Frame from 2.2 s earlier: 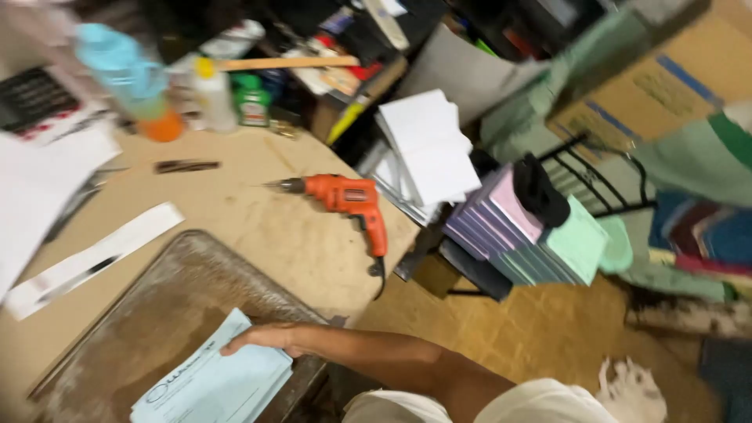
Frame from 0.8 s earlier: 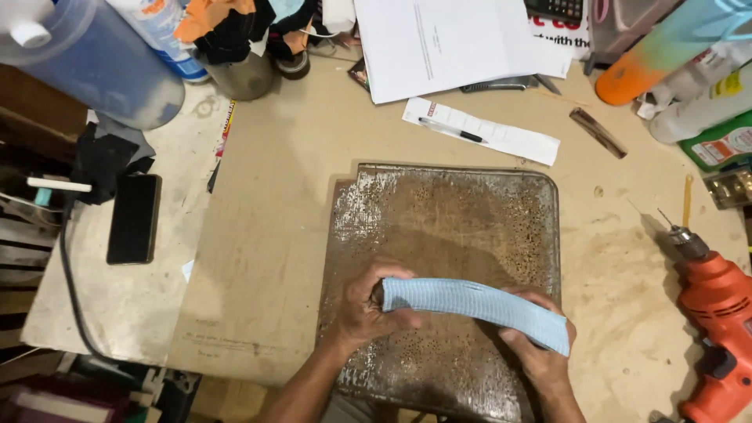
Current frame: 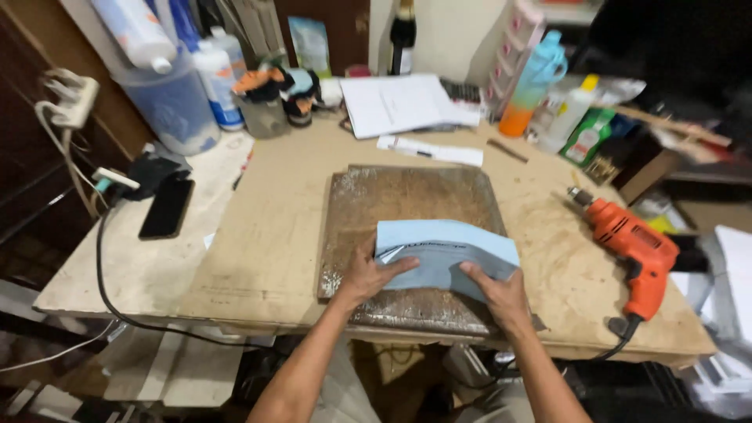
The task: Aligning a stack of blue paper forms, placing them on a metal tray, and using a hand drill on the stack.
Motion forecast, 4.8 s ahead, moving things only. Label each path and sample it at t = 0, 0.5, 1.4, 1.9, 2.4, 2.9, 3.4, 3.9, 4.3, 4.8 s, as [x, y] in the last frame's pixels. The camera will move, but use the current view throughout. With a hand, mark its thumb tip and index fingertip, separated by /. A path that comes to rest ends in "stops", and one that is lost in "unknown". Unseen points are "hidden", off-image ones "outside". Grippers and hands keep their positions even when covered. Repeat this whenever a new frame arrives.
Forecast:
stack of blue paper forms: [447, 251] [443, 323] [428, 338] [457, 237] [447, 205] [450, 209] [432, 202] [451, 224] [441, 224] [442, 224]
left hand: [409, 267]/[395, 244] [423, 332]/[427, 301] unknown
right hand: [455, 267]/[478, 247] [460, 301]/[463, 290] [451, 364]/[430, 347] [447, 276]/[463, 258] [436, 224]/[461, 202] [441, 234]/[462, 208] [424, 192]/[429, 174] [482, 224]/[491, 223] [468, 243]/[478, 225] [474, 234]/[478, 228]

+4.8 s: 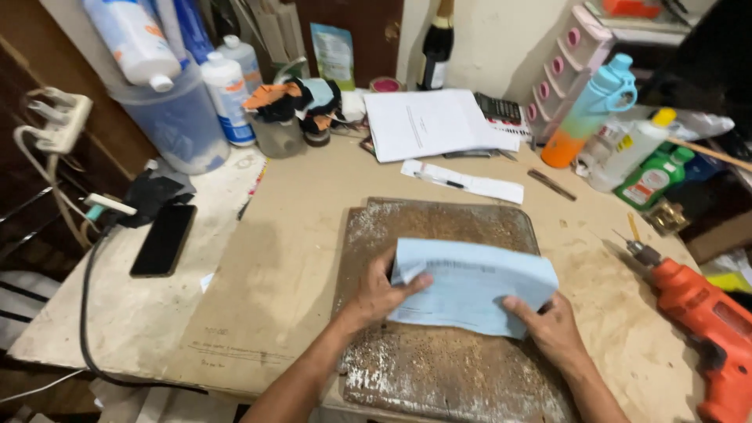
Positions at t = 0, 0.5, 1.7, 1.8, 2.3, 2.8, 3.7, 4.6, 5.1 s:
stack of blue paper forms: [470, 286] [459, 286] [466, 282] [467, 280] [458, 276] [469, 317] [472, 325] [488, 258] [480, 269]
left hand: [427, 281]/[421, 251] [431, 266]/[394, 243] [425, 287]/[413, 254] [425, 285]/[414, 255] [426, 258]/[390, 212] [452, 317]/[433, 307] [451, 349]/[423, 305] [474, 284]/[447, 253] [466, 288]/[449, 254]
right hand: [507, 299]/[512, 288] [492, 280]/[495, 286] [499, 308]/[514, 267] [507, 302]/[521, 247] [460, 295]/[474, 271] [472, 303]/[482, 319] [464, 343]/[497, 317] [485, 272]/[485, 281] [481, 278]/[504, 198]

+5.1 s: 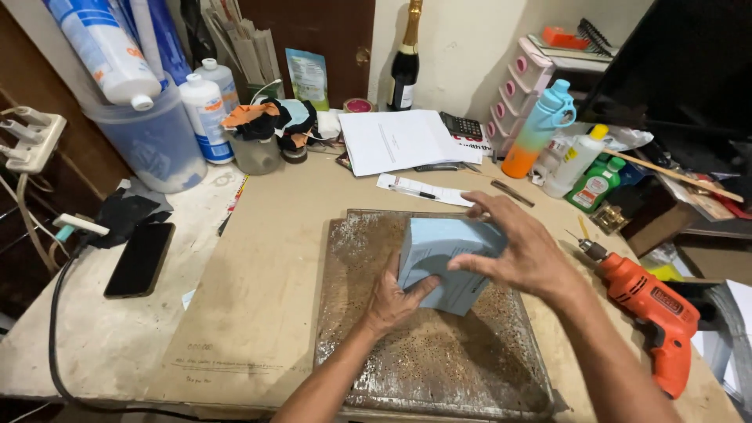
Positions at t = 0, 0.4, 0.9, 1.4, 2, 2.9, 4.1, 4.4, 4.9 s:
stack of blue paper forms: [451, 261] [440, 258] [446, 258] [449, 306] [445, 274] [447, 278] [434, 280] [434, 277] [431, 275]
left hand: [440, 282]/[422, 252] [444, 278]/[420, 252] [436, 272]/[398, 233] [404, 292]/[396, 281] [404, 285]/[394, 254] [388, 280]/[390, 260] [433, 232]/[434, 214] [425, 292]/[430, 267] [427, 327]/[435, 266]
right hand: [452, 265]/[468, 195] [428, 276]/[451, 211] [447, 259]/[455, 229] [474, 290]/[477, 293] [465, 303]/[480, 274] [494, 307]/[497, 271] [443, 334]/[443, 348] [443, 314]/[439, 334] [480, 330]/[492, 336]

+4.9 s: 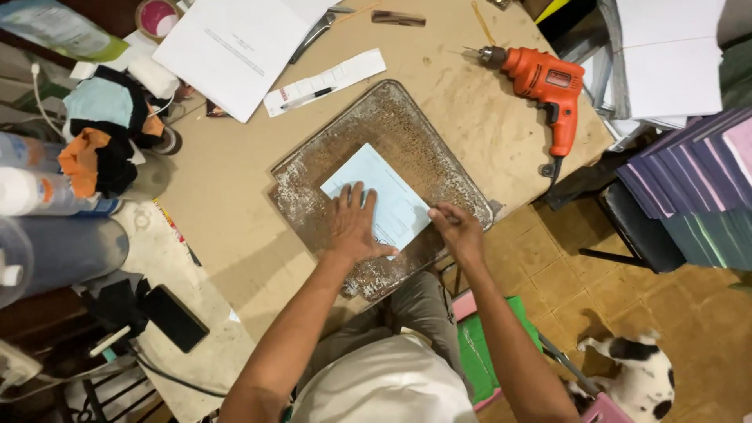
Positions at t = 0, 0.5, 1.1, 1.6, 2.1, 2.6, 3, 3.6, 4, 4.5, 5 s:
stack of blue paper forms: [375, 200] [377, 198] [386, 201] [361, 180] [366, 187] [374, 191] [378, 191] [376, 195] [370, 197] [377, 197] [379, 199]
left hand: [395, 253]/[373, 193] [397, 253]/[373, 194] [352, 187]/[332, 169] [340, 176]/[319, 170] [348, 210]/[330, 208] [359, 207]/[339, 207] [358, 210]/[344, 214] [377, 235]/[354, 227] [379, 244]/[371, 238] [389, 251]/[373, 242] [374, 238]/[337, 206]
right hand: [428, 214]/[438, 206] [422, 218]/[426, 209] [440, 212]/[441, 216] [432, 174]/[430, 171] [404, 155]/[407, 153] [388, 171]/[391, 172] [394, 170]/[398, 168] [396, 172]/[405, 170] [414, 208]/[408, 205] [419, 214]/[412, 202] [428, 215]/[430, 203]

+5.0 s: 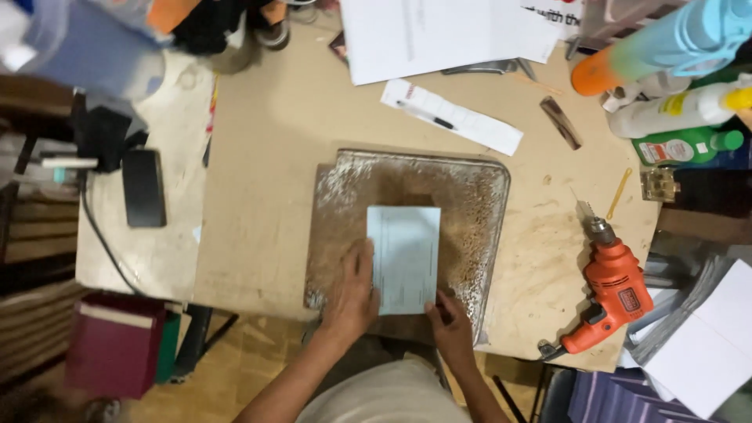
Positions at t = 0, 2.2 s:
left hand: [370, 290]/[367, 241] [129, 277]/[117, 277]

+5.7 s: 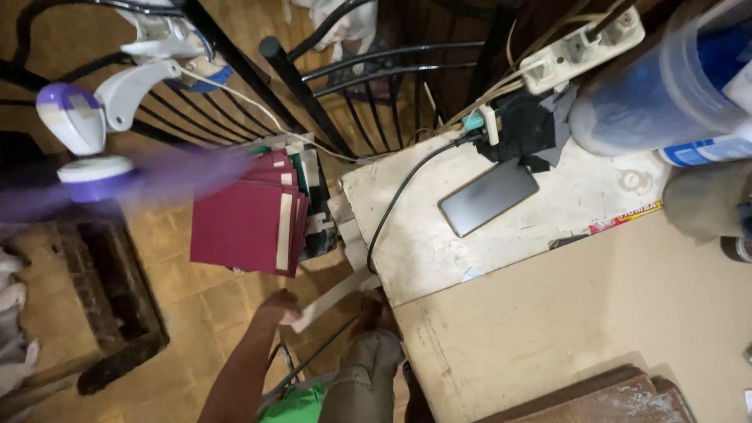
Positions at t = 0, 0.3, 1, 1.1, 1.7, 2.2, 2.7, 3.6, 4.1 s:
brown cardboard strip: [333, 298] [329, 293] outside outside outside outside outside outside outside
left hand: [303, 318]/[300, 300] [297, 306]/[300, 291] outside outside outside outside outside outside outside

